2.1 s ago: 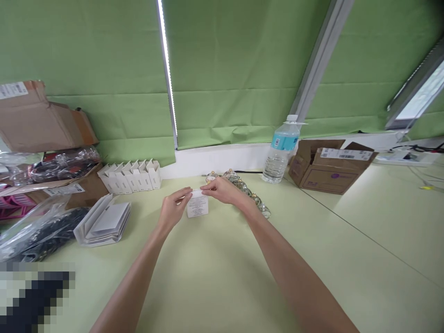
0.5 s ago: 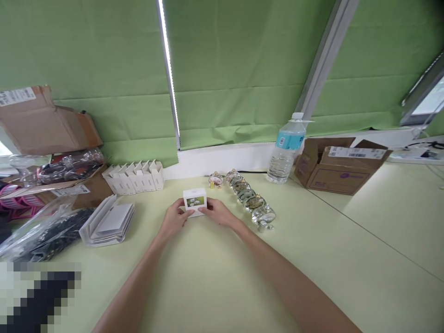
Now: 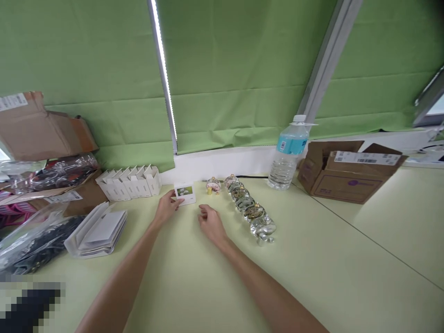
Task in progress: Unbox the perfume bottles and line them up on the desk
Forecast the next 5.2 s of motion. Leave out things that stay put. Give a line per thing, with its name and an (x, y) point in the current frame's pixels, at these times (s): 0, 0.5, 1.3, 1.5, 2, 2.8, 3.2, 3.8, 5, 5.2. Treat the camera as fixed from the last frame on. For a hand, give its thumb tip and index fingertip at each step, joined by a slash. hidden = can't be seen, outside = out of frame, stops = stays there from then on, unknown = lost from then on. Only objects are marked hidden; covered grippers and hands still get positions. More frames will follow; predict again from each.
small white perfume box: (185, 193) (182, 178) stops
small white perfume box: (155, 181) (155, 181) (155, 181) (155, 181) (153, 183) (183, 208) (187, 217) (188, 215) (173, 220) (173, 220)
left hand: (185, 200)/(182, 195) (182, 183)/(179, 181) (174, 201)/(174, 201) (166, 197)/(164, 192) (149, 186)/(150, 180) (172, 208)/(173, 210) (174, 214)/(180, 215) (159, 207)/(162, 202) (107, 224)/(106, 219) (99, 218)/(101, 218)
right hand: (201, 217)/(199, 207) (199, 216)/(195, 213) (200, 215)/(195, 216) (200, 215)/(195, 216) (201, 215)/(195, 216) (194, 219)/(197, 203) (196, 224)/(193, 205) (199, 222)/(198, 214) (189, 247)/(198, 249) (190, 246)/(199, 249)

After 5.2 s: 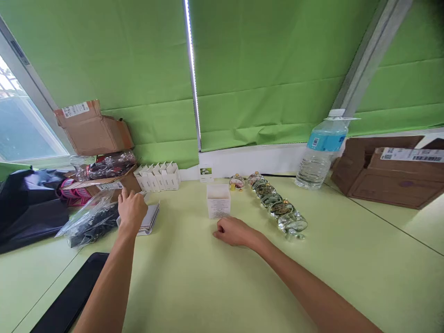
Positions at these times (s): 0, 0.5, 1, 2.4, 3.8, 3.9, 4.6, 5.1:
small white perfume box: (219, 203) (219, 203) (219, 203) (219, 203) (219, 203) (219, 203) (224, 208) (228, 212)
white cardboard box insert: (146, 216) (159, 190) (191, 197) (206, 202) (215, 223) (217, 218) (232, 179) (230, 187)
left hand: (141, 203)/(142, 204) (145, 177)/(144, 177) unknown
right hand: (218, 235)/(227, 238) (211, 237)/(215, 240) (205, 208)/(196, 205) (213, 203)/(211, 203) (221, 225)/(216, 218) (224, 220)/(220, 215) (242, 181)/(240, 175) (241, 188)/(236, 182)

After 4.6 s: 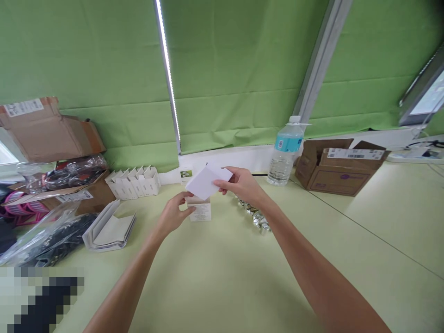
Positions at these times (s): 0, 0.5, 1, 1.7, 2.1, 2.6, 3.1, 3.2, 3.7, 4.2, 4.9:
small white perfume box: (200, 211) (204, 215) (204, 215) (204, 216) (202, 217) (203, 215) (201, 217) (201, 217) (190, 206) stops
white cardboard box insert: (207, 181) (205, 189) (207, 190) (203, 196) (200, 199) (200, 198) (199, 200) (199, 200) (188, 194) stops
left hand: (195, 207)/(195, 196) (197, 210)/(196, 198) (197, 209)/(193, 201) (196, 210)/(195, 205) (195, 211)/(194, 198) (196, 212)/(198, 199) (196, 212)/(197, 200) (195, 211)/(197, 200) (182, 205)/(175, 187) (192, 208)/(189, 208) (207, 235)/(206, 240)
right hand: (216, 183)/(215, 177) (216, 189)/(212, 184) (216, 191)/(214, 179) (212, 191)/(205, 188) (210, 205)/(209, 211) (209, 202)/(205, 205) (208, 206)/(208, 214) (206, 209)/(205, 212) (221, 183)/(218, 186) (219, 199)/(220, 203) (214, 185)/(217, 180)

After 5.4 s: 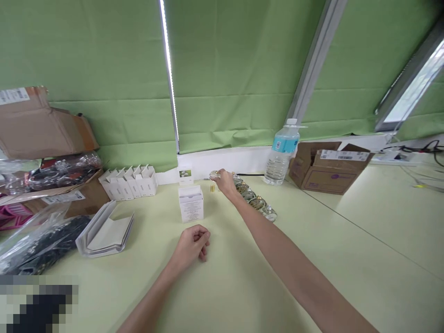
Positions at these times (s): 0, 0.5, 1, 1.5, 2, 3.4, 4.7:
round glass perfume bottle: (216, 176) (219, 223) (217, 231) stops
small gold sprayer collar: (214, 189) (214, 189) (214, 189) (216, 191) (217, 194) (211, 217) (212, 218)
left hand: (210, 234)/(209, 239) (211, 233)/(204, 221) (212, 233)/(208, 227) stops
right hand: (214, 180)/(218, 177) (217, 223)/(219, 216) (227, 208)/(221, 206) (220, 194)/(220, 191) (219, 195)/(219, 197) (213, 218)/(210, 221) (214, 220)/(213, 226)

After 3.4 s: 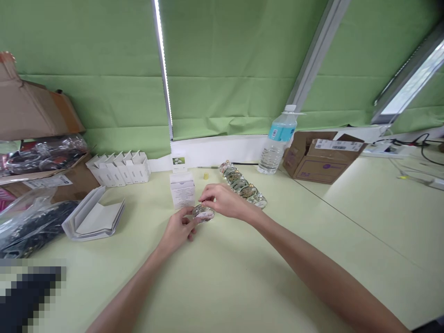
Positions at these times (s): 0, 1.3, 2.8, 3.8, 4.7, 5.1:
gold perfume cap: (205, 176) (205, 176) (205, 178) (207, 192) (204, 200) (204, 202)
right hand: (204, 203)/(201, 207) (205, 206)/(203, 211) (207, 182)/(206, 181) (211, 192)/(205, 187) (206, 204)/(204, 203) (205, 205)/(208, 209)

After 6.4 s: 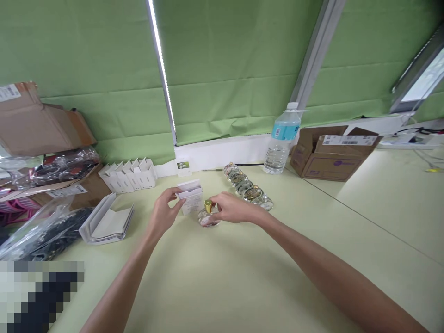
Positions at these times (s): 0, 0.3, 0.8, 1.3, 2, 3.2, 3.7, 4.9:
small white perfume box: (191, 199) (202, 211) (207, 211) (207, 212) (206, 211) (206, 210) (207, 207) (209, 207)
round glass perfume bottle: (207, 217) (192, 199) (200, 193) (203, 199) (203, 200) (201, 200) (205, 199) hidden
gold perfume cap: (208, 205) (210, 189) (213, 185) (211, 193) (209, 195) hidden (207, 198) hidden
left hand: (185, 199)/(183, 192) (196, 208)/(196, 195) (198, 207)/(197, 197) (199, 207)/(198, 199) (200, 207)/(202, 199) (200, 207)/(201, 198) (199, 207)/(200, 200) (199, 206)/(203, 196)
right hand: (207, 224)/(214, 218) (204, 204)/(201, 194) (206, 198)/(209, 192) (210, 203)/(217, 202) (204, 202)/(207, 199) (207, 201)/(215, 213) (219, 208)/(216, 207) (216, 199)/(212, 201)

